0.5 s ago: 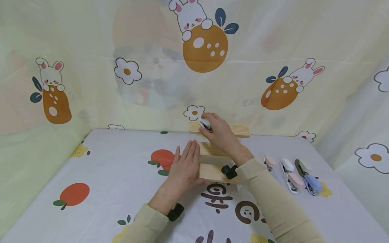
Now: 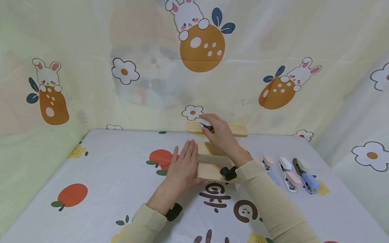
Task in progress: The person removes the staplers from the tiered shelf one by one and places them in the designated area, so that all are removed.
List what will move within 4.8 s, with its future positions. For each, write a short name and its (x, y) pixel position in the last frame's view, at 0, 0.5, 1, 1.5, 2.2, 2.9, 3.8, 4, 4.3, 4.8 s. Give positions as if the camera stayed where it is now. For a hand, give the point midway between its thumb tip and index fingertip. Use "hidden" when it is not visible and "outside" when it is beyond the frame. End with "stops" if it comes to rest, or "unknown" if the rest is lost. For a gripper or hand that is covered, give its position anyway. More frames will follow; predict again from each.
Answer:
white mini stapler: (205, 124) (207, 126) (207, 126) (209, 126) (217, 128) (230, 134) (246, 148) (249, 151) (256, 157) (266, 165)
right hand: (207, 122) (207, 122) (208, 125) (210, 126) (219, 128) (231, 133) (248, 148) (251, 151) (255, 156) (265, 164)

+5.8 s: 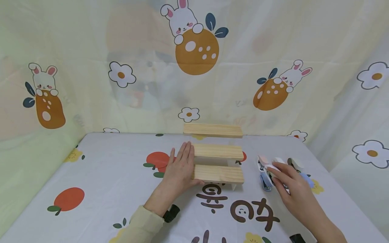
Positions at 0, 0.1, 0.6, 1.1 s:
white mini stapler: (272, 173) (272, 175) (271, 185) (270, 192)
right hand: (273, 173) (274, 175) (273, 182) (271, 189)

